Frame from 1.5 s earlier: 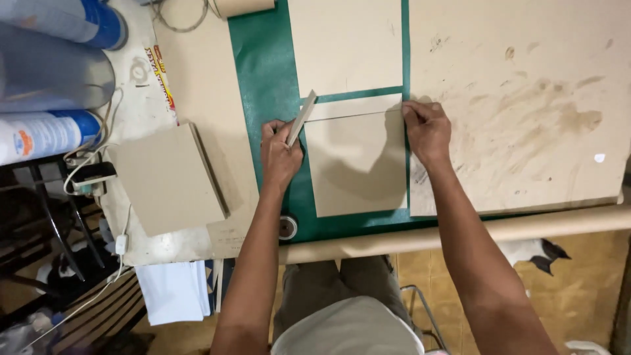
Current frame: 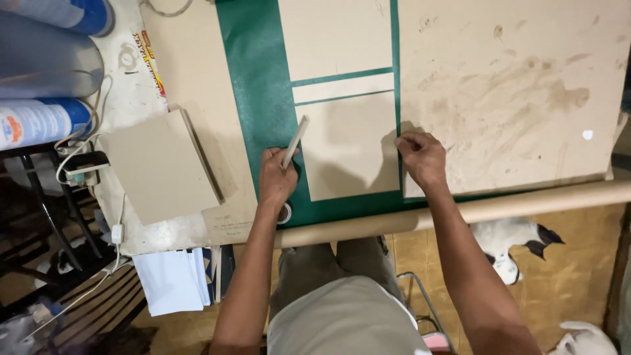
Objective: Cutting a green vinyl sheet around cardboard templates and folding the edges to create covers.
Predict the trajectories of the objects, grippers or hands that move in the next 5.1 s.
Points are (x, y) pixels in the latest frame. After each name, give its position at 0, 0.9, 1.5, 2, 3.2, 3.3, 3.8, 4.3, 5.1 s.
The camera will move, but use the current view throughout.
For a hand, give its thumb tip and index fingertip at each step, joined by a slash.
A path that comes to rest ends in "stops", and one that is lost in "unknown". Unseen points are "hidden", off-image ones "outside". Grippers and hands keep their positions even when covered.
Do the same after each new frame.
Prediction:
narrow cardboard strip: (294, 143) (303, 153) (303, 153) (303, 155) (153, 238) (141, 239) (83, 242) (71, 245) (251, 211)
rectangular cardboard cover panel: (348, 146) (348, 151) (350, 151) (348, 159) stops
stack of cardboard sheets: (161, 166) (161, 166) (161, 166) (161, 166) (161, 166) (161, 166) (140, 176) (142, 185) (155, 183)
left hand: (287, 161)/(298, 151) (291, 170)/(303, 160) (292, 169)/(303, 161) (289, 173)/(298, 160) (177, 233)/(175, 236) (166, 228)/(170, 233) (112, 215)/(129, 224) (101, 212)/(117, 224) (260, 223)/(249, 213)
right hand: (399, 140)/(401, 136) (400, 147)/(400, 143) (401, 146)/(400, 142) (402, 146)/(401, 141) (293, 185)/(292, 182) (284, 191)/(283, 187) (229, 189)/(233, 184) (176, 232)/(173, 222) (495, 183)/(501, 179)

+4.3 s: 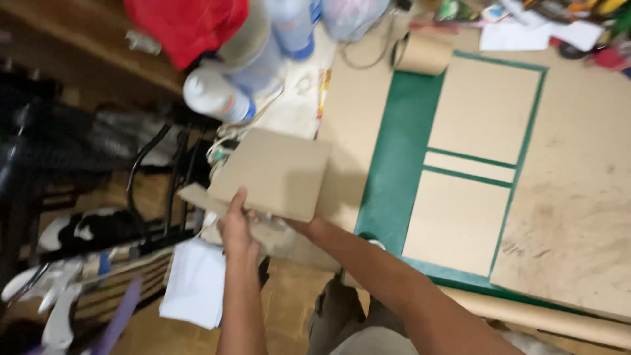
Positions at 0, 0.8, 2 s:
narrow cardboard strip: (205, 201) (351, 232) (375, 230)
black utility knife: hidden (608, 271) (534, 296)
left hand: (244, 183)/(243, 199) (357, 246)/(347, 234) (365, 240)/(359, 233)
right hand: (288, 225)/(285, 215) (626, 282)/(628, 282) (526, 313)/(521, 281)

